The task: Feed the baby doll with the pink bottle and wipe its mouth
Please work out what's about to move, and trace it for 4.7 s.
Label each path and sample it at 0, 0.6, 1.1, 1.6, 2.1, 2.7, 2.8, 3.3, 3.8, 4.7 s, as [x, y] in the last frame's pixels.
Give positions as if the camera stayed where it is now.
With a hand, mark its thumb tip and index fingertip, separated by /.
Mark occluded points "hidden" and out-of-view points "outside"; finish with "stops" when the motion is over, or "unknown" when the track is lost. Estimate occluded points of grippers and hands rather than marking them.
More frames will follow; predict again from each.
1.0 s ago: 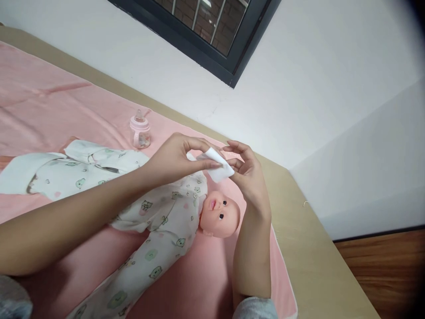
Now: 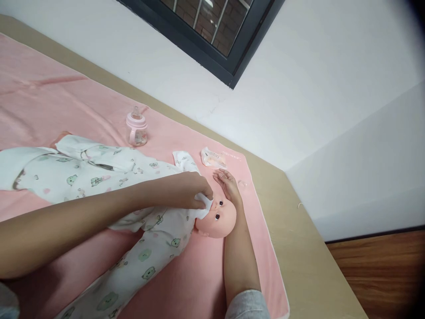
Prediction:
white folded wipe: [203, 206] [202, 200] [204, 197] [209, 194] [213, 191] [214, 196] [213, 195] [211, 199] [211, 202] [208, 205]
left hand: [201, 203]/[202, 207] [197, 197]/[194, 202] [198, 192]/[194, 195] [202, 192]/[206, 199] [195, 187]/[210, 198] [197, 192]/[211, 204] [198, 191]/[211, 203] [198, 195]/[209, 206] [202, 201]/[196, 206] [202, 203]/[203, 208]

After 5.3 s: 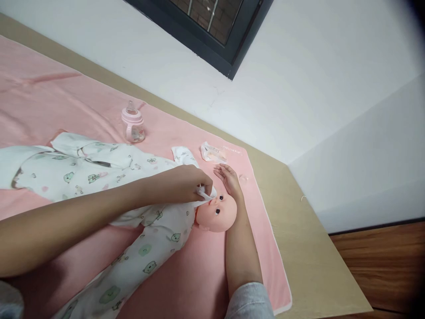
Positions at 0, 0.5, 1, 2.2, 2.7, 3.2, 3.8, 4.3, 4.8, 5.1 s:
white folded wipe: [205, 196] [206, 192] [210, 187] hidden [212, 180] [206, 161] [219, 161] [224, 163] [217, 145] [215, 151]
right hand: [221, 168]/[221, 166] [221, 168]/[221, 165] [221, 168]/[221, 165] [221, 168]/[221, 165] [222, 166]/[221, 164] [217, 170]/[213, 153] [228, 160]/[228, 155] [231, 156]/[228, 150] [221, 149]/[221, 143] [229, 154]/[228, 151]

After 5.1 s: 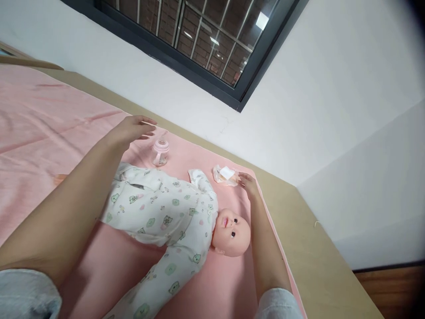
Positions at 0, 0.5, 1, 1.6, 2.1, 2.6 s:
pink baby bottle: [161, 151] [161, 151] [161, 147] [161, 141] [212, 161] [224, 182]
clear bottle cap: [253, 200] [253, 200] [253, 200] [254, 200] [267, 177] [249, 180]
left hand: [160, 129]/[157, 126] [160, 147]/[161, 129] unknown
right hand: [241, 177]/[239, 174] [251, 197]/[257, 192] [249, 201]/[259, 195] [252, 200]/[262, 196] [260, 178]/[272, 171] [236, 189]/[251, 165]

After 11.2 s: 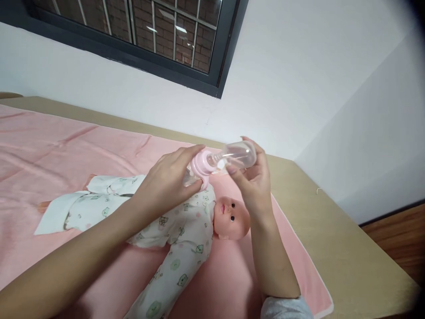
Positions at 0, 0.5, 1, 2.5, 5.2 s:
pink baby bottle: [202, 166] [153, 149] [137, 157] [152, 161] [152, 161]
clear bottle cap: [240, 155] [255, 175] [251, 183] stops
baby doll in white pajamas: [159, 217] [159, 217] [159, 217] [168, 216] hidden
left hand: [199, 176]/[204, 148] [158, 150]/[149, 135] [141, 154]/[135, 144] [246, 194]/[233, 200] [257, 179]/[246, 189]
right hand: [228, 165]/[243, 136] [250, 176]/[259, 171] [249, 179]/[259, 178] [229, 182]/[227, 183] unknown

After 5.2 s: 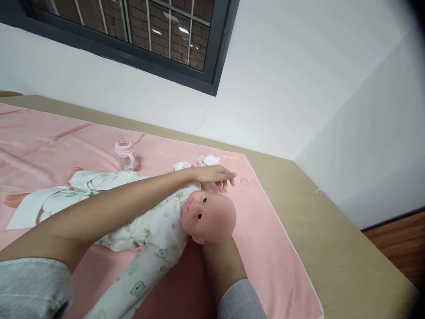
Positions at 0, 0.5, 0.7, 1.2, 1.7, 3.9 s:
pink baby bottle: [126, 153] [126, 153] [126, 153] [122, 154] [120, 154] [165, 195]
left hand: [240, 177]/[232, 189] [150, 134]/[127, 104] [137, 143]/[102, 107] [133, 157]/[123, 142] [136, 156]/[123, 145] [150, 199]/[181, 192]

